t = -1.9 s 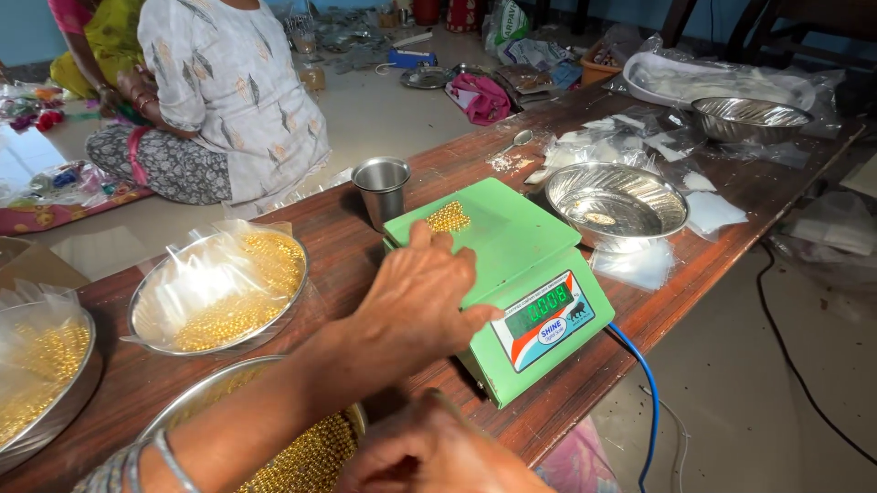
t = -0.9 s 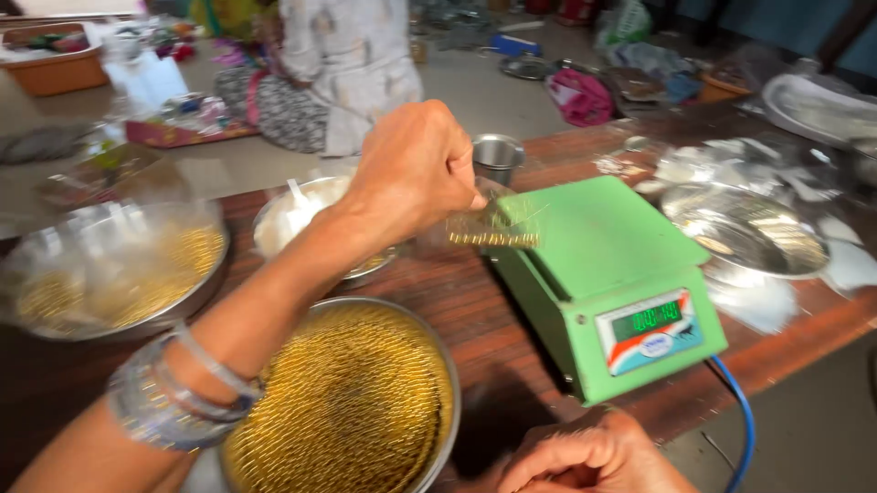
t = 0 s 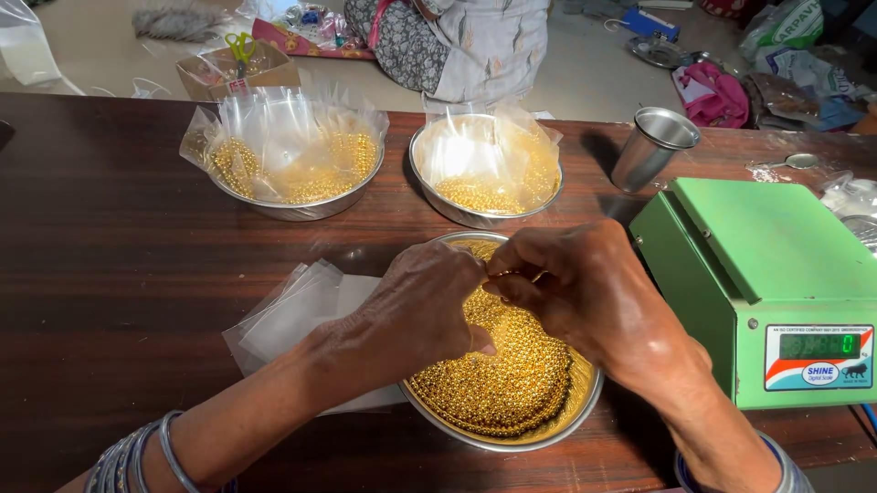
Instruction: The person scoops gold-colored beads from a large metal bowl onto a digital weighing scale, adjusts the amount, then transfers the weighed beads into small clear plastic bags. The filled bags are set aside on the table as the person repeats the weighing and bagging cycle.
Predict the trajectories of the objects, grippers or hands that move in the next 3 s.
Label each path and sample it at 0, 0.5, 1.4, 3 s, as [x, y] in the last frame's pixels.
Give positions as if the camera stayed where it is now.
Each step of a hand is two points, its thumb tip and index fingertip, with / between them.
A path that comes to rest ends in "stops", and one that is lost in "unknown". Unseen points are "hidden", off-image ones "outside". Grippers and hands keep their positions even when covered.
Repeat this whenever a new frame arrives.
small clear plastic bag of gold beads: [473, 312] [479, 295] [483, 290] [769, 205]
left hand: [490, 349]/[472, 292] [486, 336]/[471, 275] [496, 327]/[474, 272] [731, 217]/[738, 198]
right hand: [496, 285]/[492, 273] [643, 291]/[595, 335] [598, 249]/[520, 273] [863, 229]/[862, 215]

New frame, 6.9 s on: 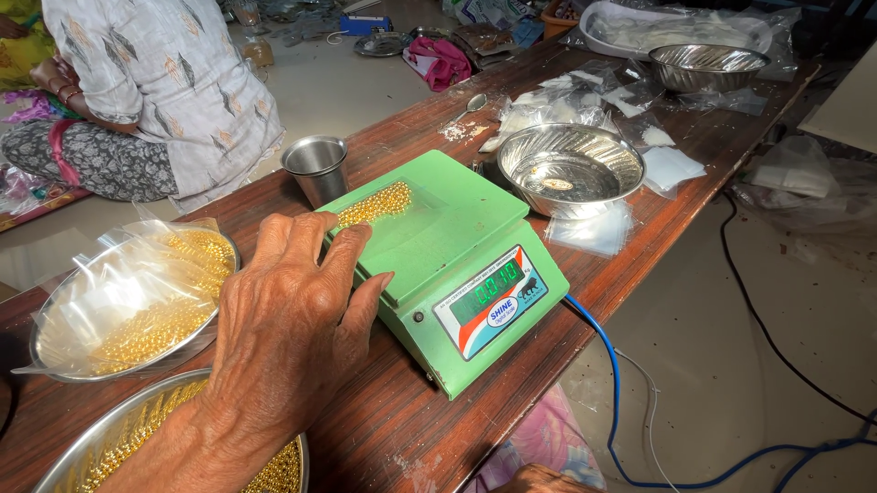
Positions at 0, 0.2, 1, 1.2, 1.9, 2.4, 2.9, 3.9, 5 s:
small clear plastic bag of gold beads: [388, 211] [388, 211] [388, 211] [388, 211] [383, 217] [329, 247] [61, 338] [46, 284] [47, 272]
left hand: [381, 284]/[359, 238] [381, 284]/[360, 236] [391, 277]/[372, 226] [351, 283]/[350, 234] [344, 278]/[349, 241] [286, 229]/[289, 253] [1, 291]/[8, 312] [2, 275]/[22, 281] [214, 289]/[196, 287]

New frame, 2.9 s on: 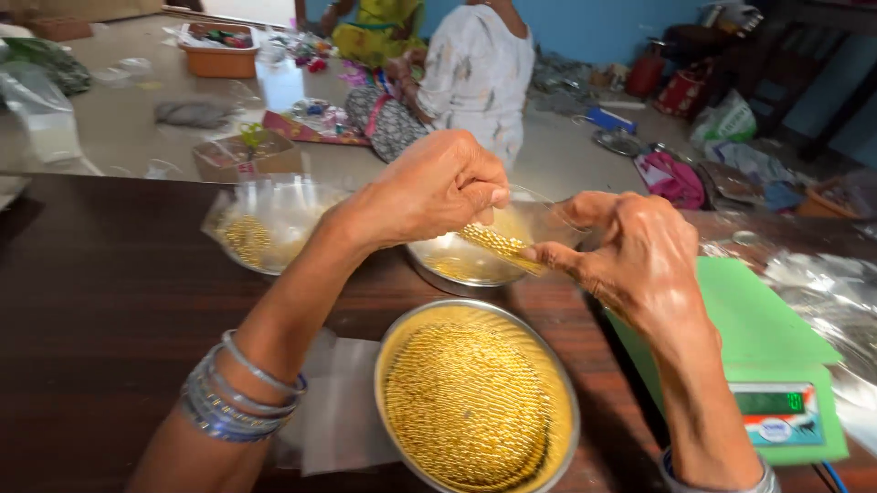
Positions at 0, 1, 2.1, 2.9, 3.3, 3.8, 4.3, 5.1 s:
small clear plastic bag of gold beads: [504, 236] [414, 194] [442, 189] [428, 212] [427, 220] [421, 224] [417, 224] hidden
left hand: [505, 195]/[486, 206] [391, 175]/[392, 184] [497, 252]/[476, 244] [513, 251]/[500, 257] [509, 254]/[499, 259] [517, 251]/[511, 255] [517, 258]/[510, 258] [427, 209]/[410, 205]
right hand: [540, 242]/[573, 215] [422, 198]/[432, 185] [453, 176]/[447, 135] [429, 210]/[431, 189] [423, 222]/[427, 195] [443, 239]/[426, 229] [469, 189]/[480, 171] [550, 257]/[558, 221]

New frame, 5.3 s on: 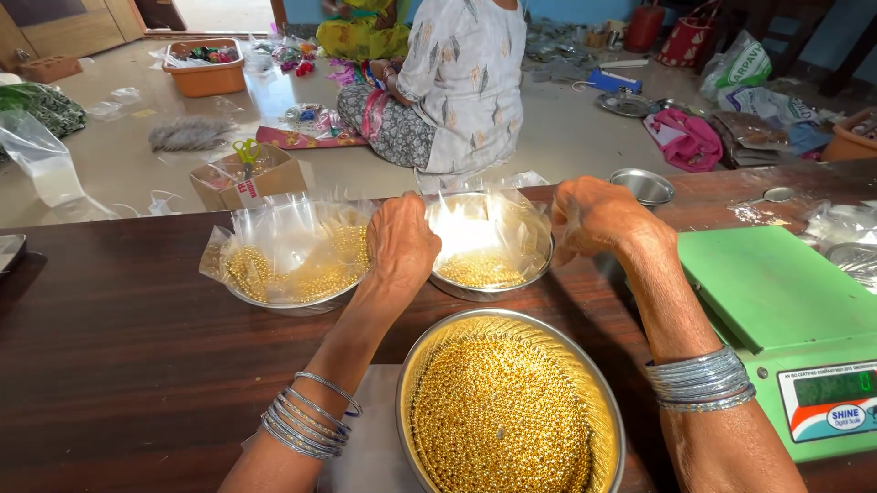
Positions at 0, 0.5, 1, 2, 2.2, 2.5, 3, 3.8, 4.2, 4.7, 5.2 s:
small clear plastic bag: hidden hidden [382, 461] [374, 471] [363, 483] [350, 489] [442, 380] [559, 320] [560, 325] [553, 356] [590, 371]
left hand: [428, 228]/[415, 224] [439, 233]/[421, 237] [438, 219]/[421, 228] [217, 162]/[241, 168] [218, 163]/[228, 181] [262, 198]/[247, 223] [486, 246]/[423, 274] [534, 323]/[513, 331] [540, 332]/[511, 339] [544, 330]/[519, 341] [608, 431]/[557, 367]
right hand: [563, 267]/[563, 230] [547, 268]/[560, 239] [609, 223]/[588, 165] outside/[368, 482] outside/[364, 490] outside/[351, 487] [536, 373]/[538, 352] [587, 386]/[554, 376] [583, 376]/[555, 378] [589, 376]/[580, 393] [581, 370]/[582, 386]

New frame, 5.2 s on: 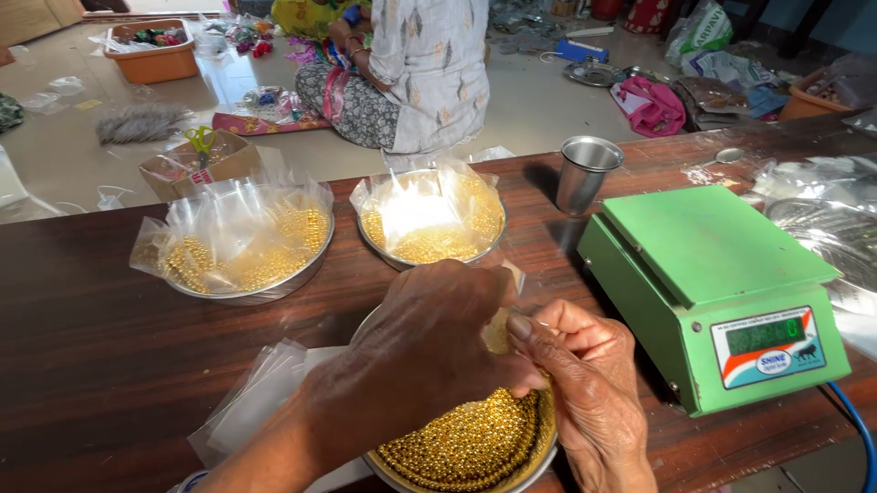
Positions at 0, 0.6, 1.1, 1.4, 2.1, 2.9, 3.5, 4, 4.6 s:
small clear plastic bag: [504, 318] [530, 310] [526, 329] [517, 366] [461, 404] hidden hidden [416, 416] [427, 405]
left hand: [532, 375]/[486, 321] [534, 367]/[535, 364] [508, 341]/[504, 317] [492, 361]/[524, 334] [509, 361]/[511, 302] [502, 384]/[484, 360] [483, 382]/[463, 369] [459, 383]/[448, 356] [453, 376]/[461, 349]
right hand: [519, 325]/[521, 340] [533, 331]/[531, 360] [522, 340]/[521, 366] [539, 339]/[551, 340] [487, 447]/[482, 401] [489, 435]/[466, 406] [487, 440]/[446, 395] [481, 442]/[444, 400] [532, 426]/[517, 396]

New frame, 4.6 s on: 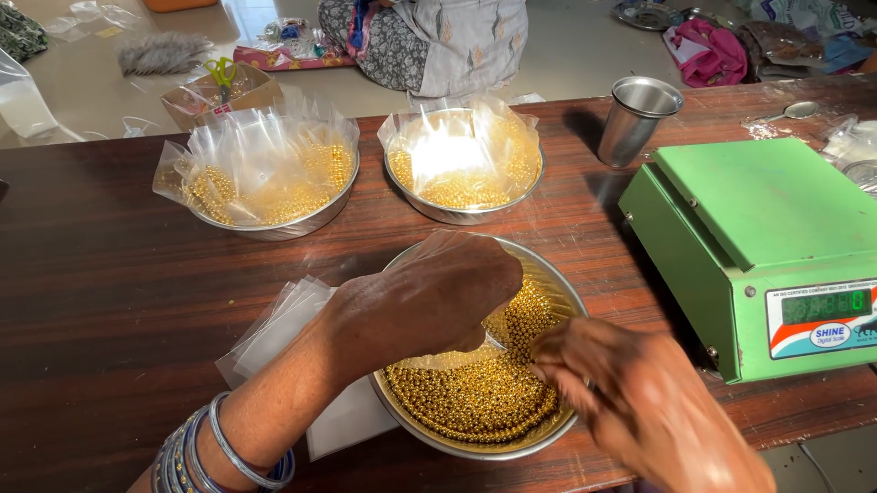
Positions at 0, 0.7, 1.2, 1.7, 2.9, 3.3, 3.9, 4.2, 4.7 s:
small clear plastic bag: [445, 356] [425, 348] [432, 341] [436, 342] [442, 347] [434, 341] [433, 343] [449, 352] [446, 347]
left hand: [473, 329]/[485, 301] [469, 296]/[473, 275] [463, 306]/[470, 279] [475, 309]/[470, 299] [448, 302]/[447, 283] [444, 289]/[444, 279] [457, 307]/[449, 286] [461, 309]/[457, 298] [456, 309]/[447, 294]
right hand: [553, 384]/[539, 353] [473, 408]/[465, 353] [518, 349]/[502, 346] [493, 286]/[490, 279] [549, 334]/[544, 335] [461, 421]/[452, 373] [519, 324]/[511, 307] [491, 310]/[471, 291] [517, 295]/[496, 294]

